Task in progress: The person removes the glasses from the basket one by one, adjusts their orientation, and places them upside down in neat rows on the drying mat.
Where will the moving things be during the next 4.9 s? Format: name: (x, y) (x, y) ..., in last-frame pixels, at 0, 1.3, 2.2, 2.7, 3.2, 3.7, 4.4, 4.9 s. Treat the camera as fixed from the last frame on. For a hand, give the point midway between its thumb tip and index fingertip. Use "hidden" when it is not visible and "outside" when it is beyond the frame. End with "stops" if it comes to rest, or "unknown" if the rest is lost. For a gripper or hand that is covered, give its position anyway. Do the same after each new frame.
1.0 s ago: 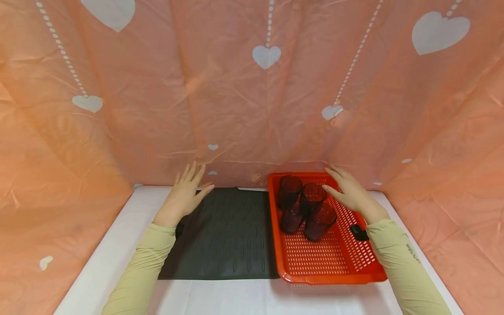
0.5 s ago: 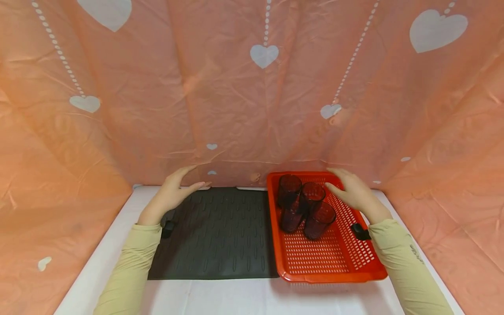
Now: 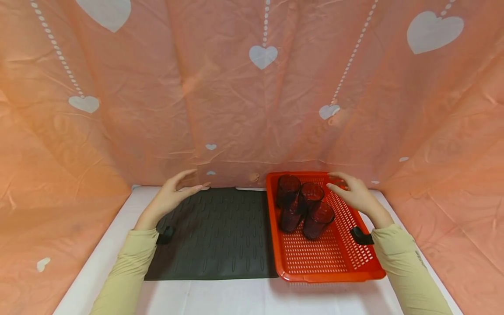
left hand: (196, 177) (193, 191) (199, 199) (200, 201) (199, 203) (198, 204) stops
right hand: (325, 179) (325, 192) (323, 196) (319, 206) (317, 213) stops

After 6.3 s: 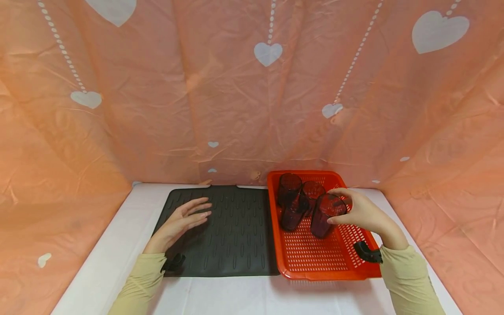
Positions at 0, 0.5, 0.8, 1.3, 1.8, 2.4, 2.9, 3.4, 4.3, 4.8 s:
dark purple translucent glass: (328, 215) (326, 209) (324, 205) (324, 199) (316, 195) (300, 196) (295, 197) (288, 198) (282, 194) (276, 192)
right hand: (324, 207) (323, 199) (322, 194) (323, 190) (316, 187) (304, 189) (299, 190) (294, 190) (291, 185) (285, 184)

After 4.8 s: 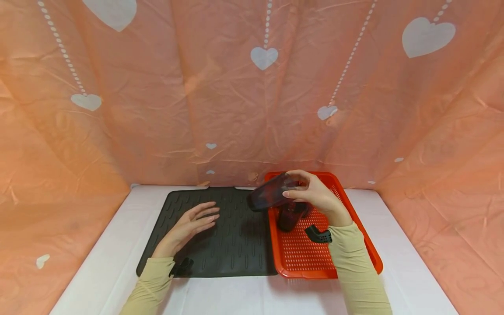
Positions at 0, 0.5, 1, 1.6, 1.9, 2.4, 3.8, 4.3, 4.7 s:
dark purple translucent glass: (272, 192) (268, 192) (265, 191) (259, 192) (257, 193) (253, 195) (251, 196) (247, 197) (245, 198)
left hand: (210, 211) (214, 209) (220, 205) (225, 201) (227, 201) (230, 200) (235, 202) (231, 201) (229, 200)
right hand: (282, 184) (277, 182) (274, 181) (269, 182) (267, 183) (263, 185) (263, 186) (263, 189) (262, 191)

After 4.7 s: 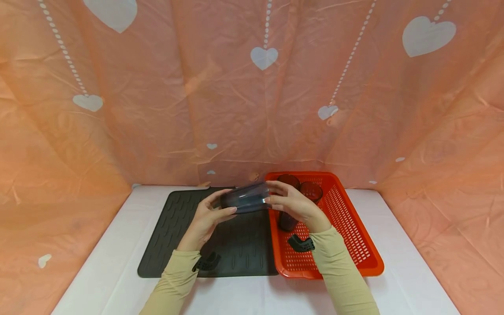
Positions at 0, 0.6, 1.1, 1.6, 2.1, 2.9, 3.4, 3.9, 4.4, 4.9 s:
dark purple translucent glass: (246, 198) (244, 197) (241, 198) (239, 200) (228, 199) (219, 201) (210, 204) (202, 207) (197, 208) (191, 210)
left hand: (230, 200) (227, 198) (223, 196) (220, 197) (210, 198) (201, 203) (192, 206) (184, 206) (178, 208) (173, 211)
right hand: (263, 191) (261, 191) (259, 191) (262, 186) (270, 181) (280, 179) (290, 178) (299, 176) (310, 175) (321, 177)

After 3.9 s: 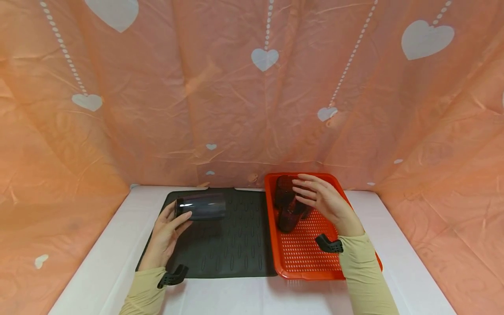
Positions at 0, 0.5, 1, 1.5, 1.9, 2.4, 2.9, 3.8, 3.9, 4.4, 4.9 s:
dark purple translucent glass: (201, 207) (196, 209) (190, 211) (183, 209) (176, 208) (164, 209) (155, 211) (149, 213) (149, 214) (150, 213) (154, 212)
left hand: (183, 207) (177, 209) (172, 212) (164, 209) (157, 209) (145, 209) (138, 211) (130, 212) (131, 212) (134, 209) (140, 207)
right hand: (299, 177) (310, 176) (320, 178) (326, 181) (327, 182) (328, 182) (327, 180) stops

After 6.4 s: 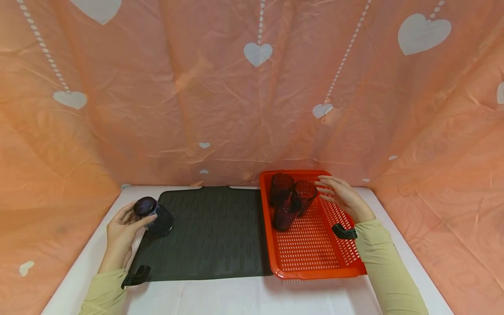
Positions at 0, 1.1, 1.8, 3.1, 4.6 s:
right hand: (317, 178) (316, 179) (314, 180) (305, 189) (300, 191)

